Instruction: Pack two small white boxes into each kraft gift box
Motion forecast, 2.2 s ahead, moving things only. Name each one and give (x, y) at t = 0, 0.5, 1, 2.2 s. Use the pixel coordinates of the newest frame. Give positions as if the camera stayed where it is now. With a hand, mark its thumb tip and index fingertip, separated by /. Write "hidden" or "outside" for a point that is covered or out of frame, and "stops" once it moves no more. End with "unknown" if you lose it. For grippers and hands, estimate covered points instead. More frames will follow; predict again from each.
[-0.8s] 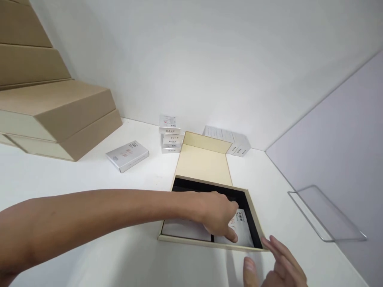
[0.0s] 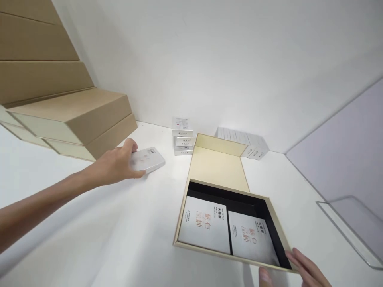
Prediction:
kraft gift box with black lining: (226, 209) (226, 209) (226, 209) (221, 203)
small white box: (205, 224) (205, 224) (218, 230) (203, 225)
small white box: (147, 160) (265, 237) (250, 235) (261, 236)
left hand: (148, 164)/(136, 151) outside/(254, 232) (211, 272)/(219, 223) (205, 193)/(195, 183)

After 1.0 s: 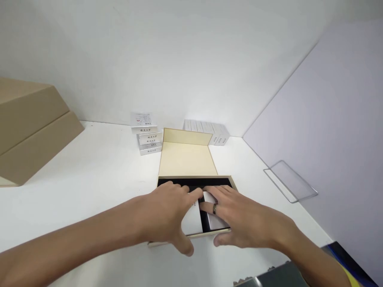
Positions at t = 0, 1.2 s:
small white box: (189, 218) (177, 218)
small white box: (218, 212) (225, 210)
left hand: (188, 256)/(193, 211) (175, 188)/(166, 181)
right hand: (215, 250)/(204, 214) (206, 142)/(208, 140)

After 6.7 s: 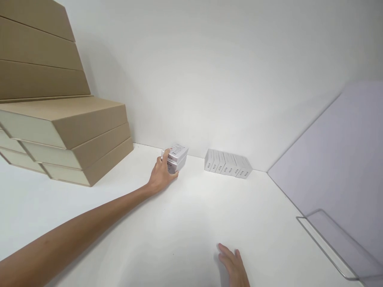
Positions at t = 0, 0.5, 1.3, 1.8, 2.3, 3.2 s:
stack of small white boxes: (177, 158) (170, 209) (163, 221) stops
left hand: (177, 171)/(169, 150) (151, 234)/(158, 189) (146, 243)/(145, 193) (148, 240)/(142, 194) (147, 256)/(144, 189) (147, 247)/(151, 196)

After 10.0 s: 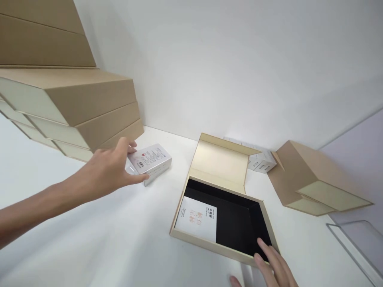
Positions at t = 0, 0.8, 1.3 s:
small white box: (149, 158) (204, 228) (198, 222)
left hand: (149, 171)/(135, 151) (213, 268)/(213, 224) (158, 175)/(147, 152)

